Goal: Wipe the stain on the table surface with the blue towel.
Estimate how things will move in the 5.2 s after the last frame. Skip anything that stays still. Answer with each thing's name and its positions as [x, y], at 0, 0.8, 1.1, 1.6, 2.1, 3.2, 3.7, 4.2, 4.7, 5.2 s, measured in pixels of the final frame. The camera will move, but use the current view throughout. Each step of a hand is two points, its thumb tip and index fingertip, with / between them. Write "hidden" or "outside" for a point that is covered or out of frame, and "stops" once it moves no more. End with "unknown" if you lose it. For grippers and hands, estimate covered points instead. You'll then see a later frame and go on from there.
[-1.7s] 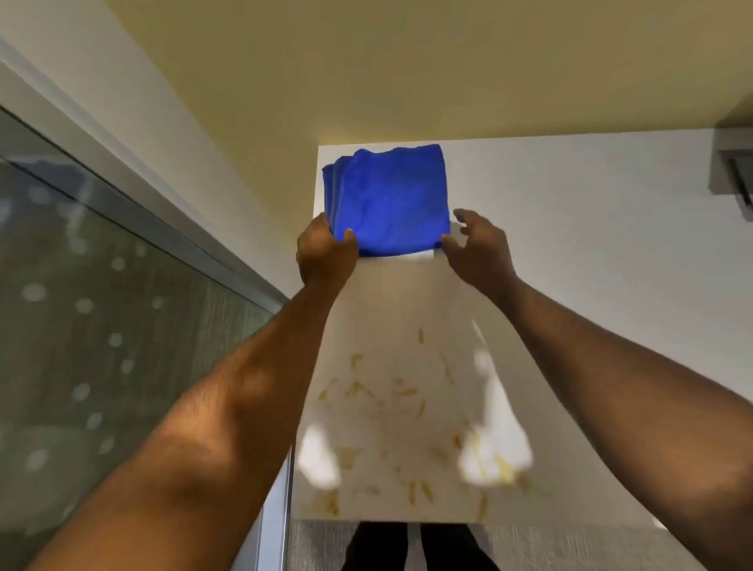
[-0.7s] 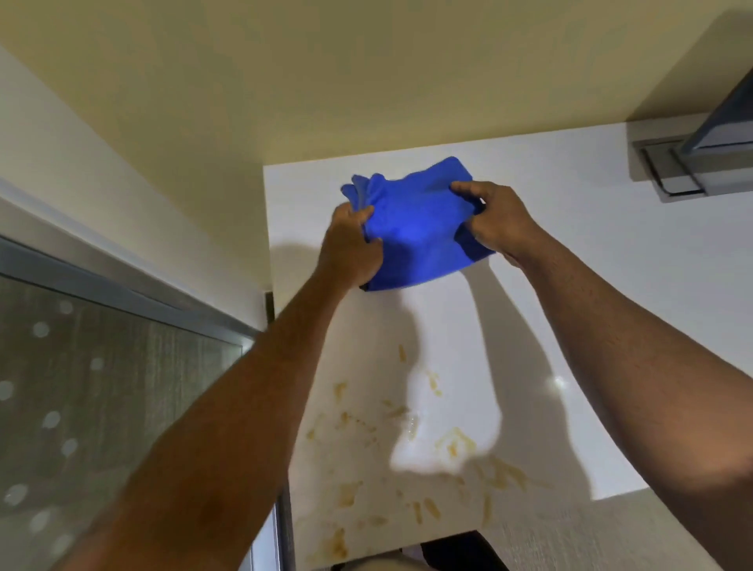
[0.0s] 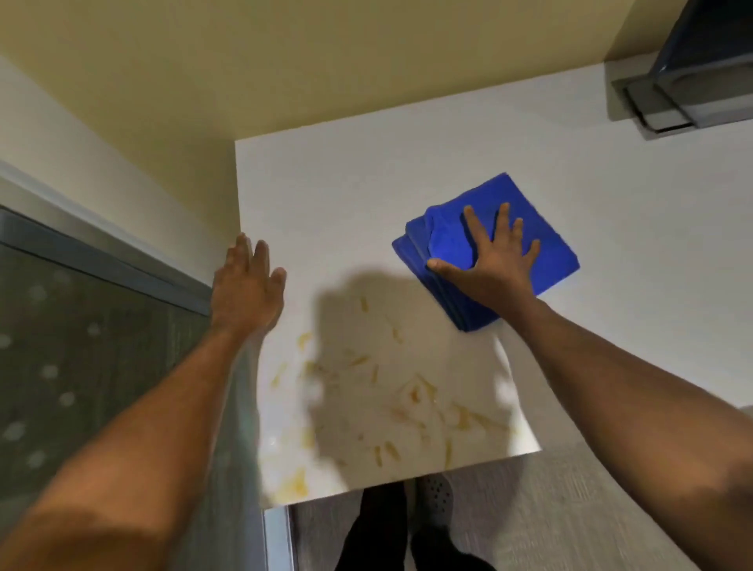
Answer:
blue towel: [485, 252] [494, 242] [397, 321] [385, 314] [385, 318] [568, 392] [530, 419] [434, 435] [321, 390] [297, 395]
left hand: [277, 272]/[258, 248] [271, 268]/[247, 247] [263, 268]/[244, 247] [268, 269]/[254, 244] [272, 268]/[257, 242] [298, 285]/[269, 248] [296, 284]/[269, 249] [282, 277]/[275, 248] [273, 268]/[277, 242] [275, 268]/[278, 240]
right hand: [435, 262]/[470, 212] [455, 244]/[466, 209] [384, 340]/[366, 308] [377, 337]/[366, 302] [369, 330]/[363, 294] [535, 378]/[561, 343] [501, 416]/[518, 371] [425, 417]/[425, 371] [307, 404]/[296, 365] [294, 417]/[284, 379]

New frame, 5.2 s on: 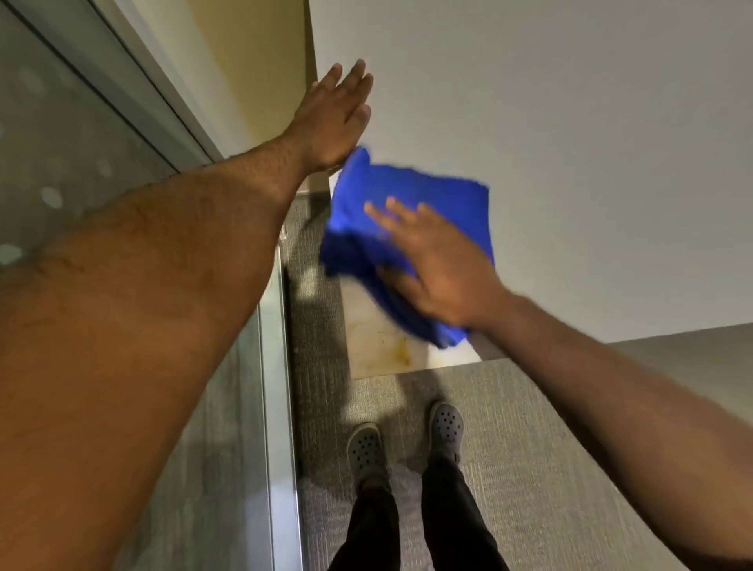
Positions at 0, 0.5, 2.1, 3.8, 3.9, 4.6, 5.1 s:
blue towel: [412, 244] [412, 256] outside [401, 315] [390, 316] [487, 331] [526, 225]
left hand: [362, 109]/[363, 79] [365, 114]/[363, 83] [379, 183]/[345, 148] [375, 185]/[349, 149] [375, 184]/[353, 150] [376, 183]/[360, 160] [398, 193]/[353, 155]
right hand: [396, 278]/[383, 233] [382, 273]/[370, 225] [726, 266]/[741, 245] [340, 348]/[379, 305] [344, 347]/[357, 302] [478, 354]/[454, 310] [445, 218]/[510, 175]

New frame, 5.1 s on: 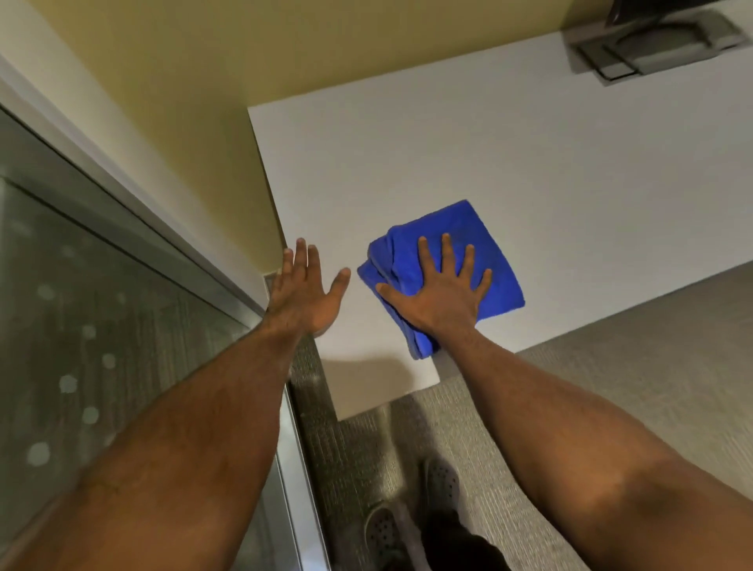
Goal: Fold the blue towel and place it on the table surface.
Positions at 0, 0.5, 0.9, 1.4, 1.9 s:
blue towel: [442, 274] [441, 262] [441, 262] [442, 256] [399, 198]
left hand: [345, 271]/[309, 248] [351, 279]/[309, 247] [392, 279]/[364, 282] [400, 249]/[384, 245] [350, 193]/[349, 181]
right hand: [381, 283]/[424, 240] [388, 274]/[421, 232] [473, 236]/[489, 210] [473, 231]/[472, 211] [434, 172]/[420, 157]

